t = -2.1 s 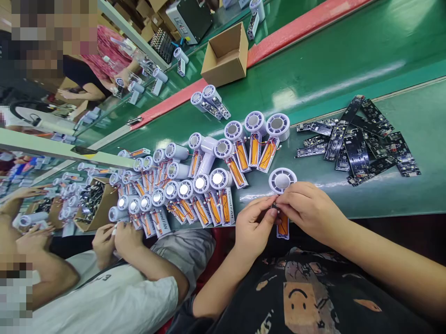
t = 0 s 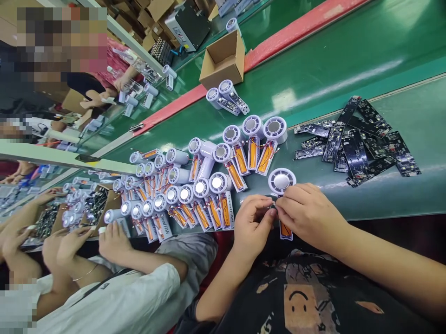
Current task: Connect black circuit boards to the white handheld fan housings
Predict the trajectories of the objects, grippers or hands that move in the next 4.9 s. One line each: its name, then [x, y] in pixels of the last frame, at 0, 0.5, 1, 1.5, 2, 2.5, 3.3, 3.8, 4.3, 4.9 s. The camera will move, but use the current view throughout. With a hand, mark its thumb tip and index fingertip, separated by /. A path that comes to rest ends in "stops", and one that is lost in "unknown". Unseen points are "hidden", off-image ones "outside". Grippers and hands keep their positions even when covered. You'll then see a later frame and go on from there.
black circuit board: [270, 207] [276, 211] [289, 207] [292, 225] [292, 216] [290, 215] [296, 207] [295, 204] [294, 202] [300, 201]
left hand: [272, 210]/[272, 205] [277, 214]/[277, 208] [270, 228]/[270, 196] [268, 211]/[283, 205] [272, 205]/[278, 204] [273, 207]/[277, 209] [276, 196]/[285, 167] [390, 175]/[397, 178] [307, 191]/[307, 175] [284, 208]/[289, 198]
right hand: [277, 204]/[282, 214] [279, 202]/[279, 210] [281, 220]/[289, 234] [280, 229]/[293, 237] [280, 212]/[285, 223] [279, 214]/[289, 225] [281, 200]/[288, 211] [296, 211]/[294, 202] [299, 206]/[295, 200] [296, 206]/[292, 193]

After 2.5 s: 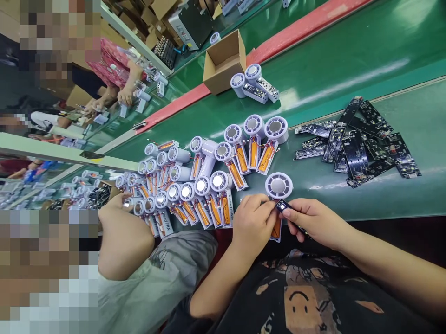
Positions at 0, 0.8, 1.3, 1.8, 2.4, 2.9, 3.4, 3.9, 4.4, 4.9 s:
white handheld fan housing: [277, 202] [282, 200] [281, 200] [281, 200] [287, 201] [372, 199] outside stops
black circuit board: [290, 214] [295, 206] [295, 204] [294, 201] [300, 201] [377, 179] outside stops
white handheld fan housing: hidden hidden [375, 133] [375, 133] [375, 133] [375, 133] [389, 128] [300, 210] [289, 217] [282, 212]
black circuit board: hidden hidden hidden hidden hidden hidden hidden [434, 146] [298, 226] [271, 245]
left hand: [273, 206]/[277, 208] [276, 195]/[286, 167] [390, 177]/[397, 179] [307, 191]/[307, 175] [284, 207]/[289, 197] [272, 212]/[262, 202] [382, 158]/[381, 126] [259, 217]/[293, 202] [287, 235]/[296, 228] [274, 230]/[270, 238]
right hand: [279, 213]/[288, 224] [281, 199]/[287, 210] [296, 210]/[294, 201] [299, 206]/[295, 199] [296, 206]/[292, 192] [387, 196]/[385, 177] outside [429, 156]/[415, 148] [308, 237]/[297, 225] [298, 217]/[286, 214]

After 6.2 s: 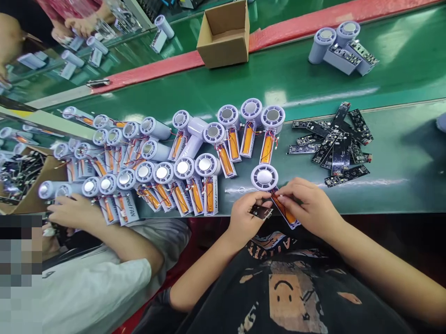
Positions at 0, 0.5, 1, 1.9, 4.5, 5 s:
white handheld fan housing: [274, 192] [277, 190] [278, 189] [323, 178] outside [437, 121]
left hand: [269, 202]/[271, 198] [268, 200]/[273, 198] [268, 200]/[272, 197] [279, 204]/[277, 197] unknown
right hand: [280, 196]/[274, 199] [283, 189]/[284, 194] [286, 191]/[285, 195] [337, 211]/[330, 198] outside outside/[439, 133]

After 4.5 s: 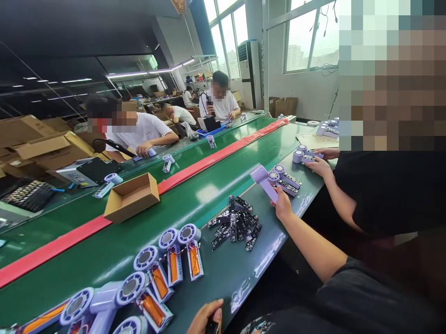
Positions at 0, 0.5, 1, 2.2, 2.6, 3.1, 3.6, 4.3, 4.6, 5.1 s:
white handheld fan housing: [265, 182] [262, 186] hidden [261, 191] stops
black circuit board: hidden hidden outside outside outside [195, 322] [191, 315] [220, 269] [218, 275] [220, 288]
white handheld fan housing: [192, 248] [192, 248] [192, 248] [192, 248] [192, 248] [189, 244] [216, 261] [210, 263] [208, 267] [208, 273]

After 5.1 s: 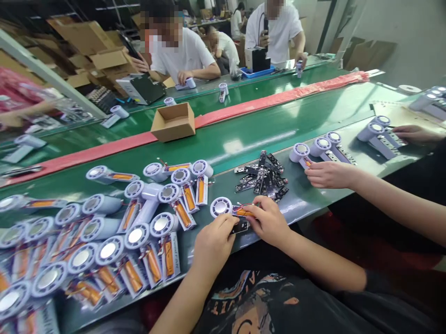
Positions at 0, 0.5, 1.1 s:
black circuit board: [240, 226] [219, 226] [207, 226]
left hand: [228, 226]/[239, 222] [226, 223]/[226, 223] [209, 225]/[219, 218]
right hand: [250, 216]/[244, 209] [229, 221]/[227, 222] [231, 218]/[232, 223]

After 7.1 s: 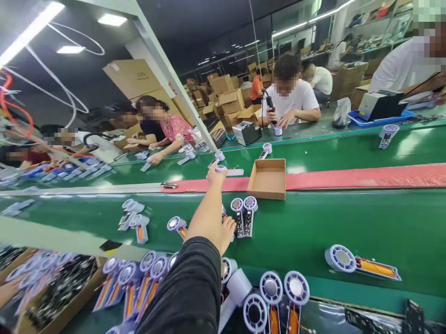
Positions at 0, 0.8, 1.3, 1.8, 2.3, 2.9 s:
left hand: [223, 167]/[218, 166] [226, 150]/[232, 149] unknown

